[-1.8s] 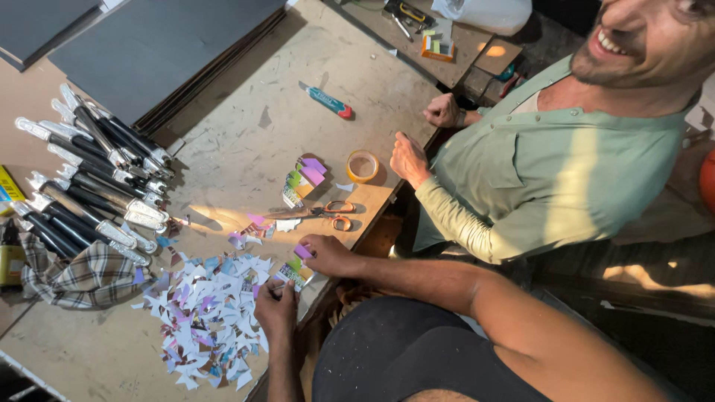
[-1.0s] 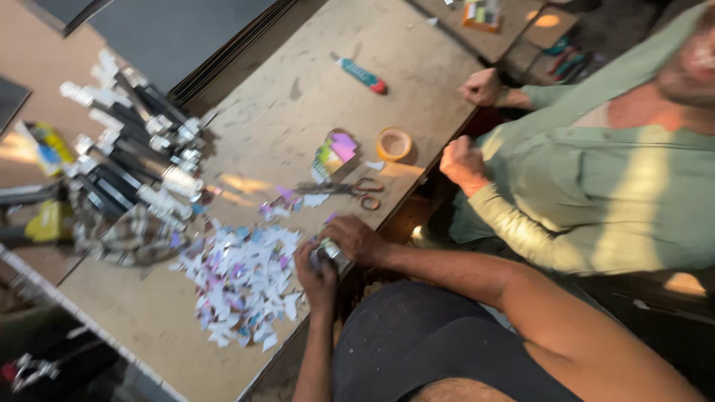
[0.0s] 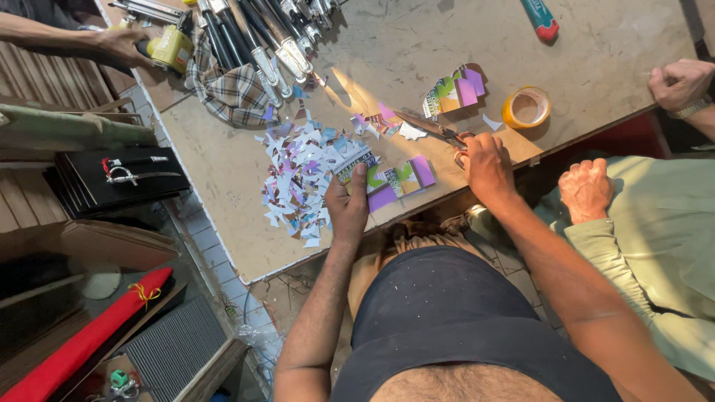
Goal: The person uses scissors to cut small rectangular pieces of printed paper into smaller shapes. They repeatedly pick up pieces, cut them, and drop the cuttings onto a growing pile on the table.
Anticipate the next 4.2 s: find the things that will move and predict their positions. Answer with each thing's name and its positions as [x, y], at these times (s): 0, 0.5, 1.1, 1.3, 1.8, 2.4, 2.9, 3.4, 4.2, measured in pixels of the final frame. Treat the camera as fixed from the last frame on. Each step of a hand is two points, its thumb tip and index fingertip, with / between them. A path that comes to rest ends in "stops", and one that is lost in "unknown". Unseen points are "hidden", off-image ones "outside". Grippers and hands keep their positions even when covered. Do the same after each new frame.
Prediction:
large metal scissors with copper handles: [444, 133] [439, 198] [403, 254] [402, 260] [400, 249] [405, 210] [420, 205] [393, 239] [406, 237]
purple and green printed paper piece: [355, 170] [379, 221] [387, 242] [378, 250] [369, 268] [372, 230] [379, 234] [354, 216] [359, 220]
left hand: [359, 171]/[364, 167] [369, 208]/[378, 199] [378, 228]/[383, 222] [371, 229]/[377, 228] [372, 243]/[384, 240] [361, 217]/[371, 207] [383, 233]/[393, 232] [366, 213]/[376, 210] [370, 223]/[369, 242]
right hand: [461, 159]/[465, 143] [441, 248]/[442, 239] [402, 296]/[401, 264] [407, 288]/[405, 273] [418, 282]/[428, 270] [402, 251]/[407, 237] [411, 246]/[417, 236] [394, 283]/[397, 249] [414, 267]/[427, 262]

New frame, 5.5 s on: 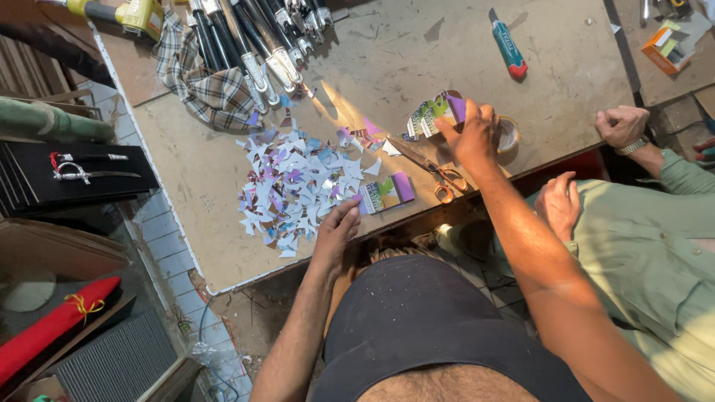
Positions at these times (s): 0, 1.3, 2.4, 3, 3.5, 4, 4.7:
large metal scissors with copper handles: [433, 171] [433, 171] [433, 171] [433, 171] [433, 171] [433, 171] [420, 200]
purple and green printed paper piece: [385, 193] [393, 189] [394, 200] [385, 199] [377, 198] [344, 177] [303, 236]
left hand: [356, 208]/[360, 199] [374, 198]/[365, 196] [371, 201]/[358, 190] [373, 201]/[373, 191] [370, 201]/[370, 180] [348, 166]/[357, 161] [321, 204]/[331, 208]
right hand: [437, 124]/[464, 97] [407, 195]/[419, 178] [411, 192]/[406, 181] [401, 197]/[392, 185] [397, 200]/[390, 186] [389, 188]/[394, 166] [417, 234]/[413, 227]

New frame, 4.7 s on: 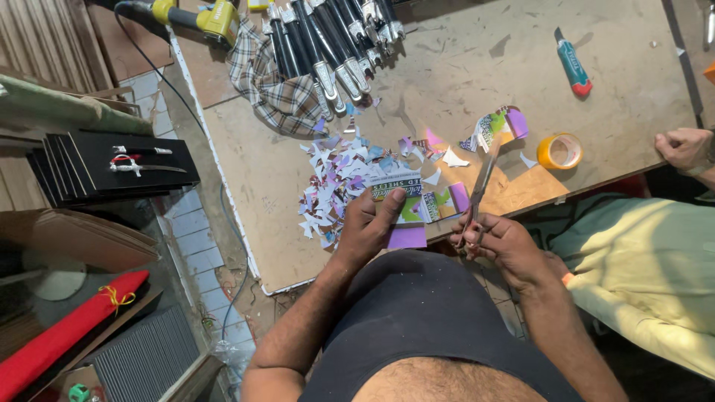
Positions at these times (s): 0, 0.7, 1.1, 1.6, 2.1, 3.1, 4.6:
large metal scissors with copper handles: [475, 201] [432, 228] [439, 245] [444, 243] [428, 226] [470, 227] [475, 175]
purple and green printed paper piece: [404, 210] [413, 223] [412, 235] [411, 251] [394, 228] [419, 194] [388, 192]
left hand: [397, 193]/[401, 199] [407, 207]/[413, 204] [413, 211]/[416, 216] [418, 226]/[425, 235] [407, 209]/[411, 222] [425, 199]/[433, 207] [399, 199]/[404, 205]
right hand: [471, 234]/[465, 228] [408, 287]/[406, 239] [428, 278]/[423, 265] [442, 279]/[443, 267] [428, 256]/[435, 256] [452, 269]/[456, 239] [468, 210]/[487, 207]

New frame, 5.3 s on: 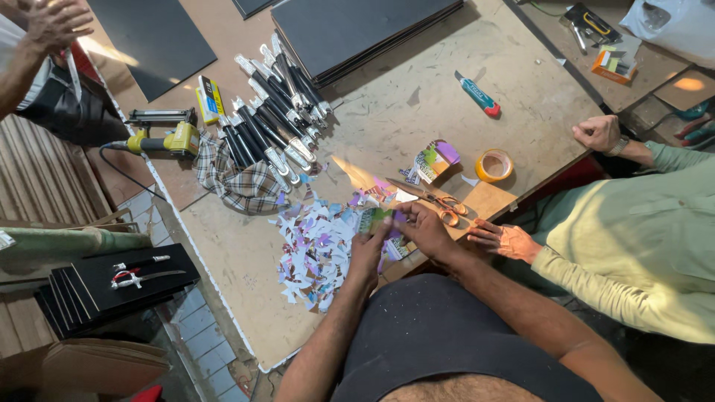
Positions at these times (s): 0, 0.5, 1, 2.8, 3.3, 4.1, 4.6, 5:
left hand: [388, 225]/[391, 232] [401, 259]/[386, 233] [404, 260]/[387, 235] unknown
right hand: [396, 225]/[393, 212] [431, 170]/[454, 136] [419, 182]/[431, 148] [421, 249]/[426, 239] [421, 261]/[428, 250] [419, 250]/[431, 233] [419, 249]/[430, 235] [421, 244]/[429, 237]

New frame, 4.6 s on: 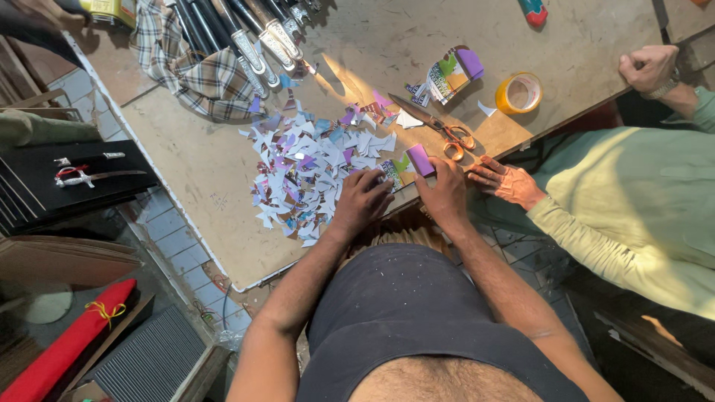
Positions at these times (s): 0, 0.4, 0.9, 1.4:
left hand: [390, 197]/[391, 182] [391, 195]/[391, 180] [392, 196]/[391, 181] [385, 177]/[385, 155]

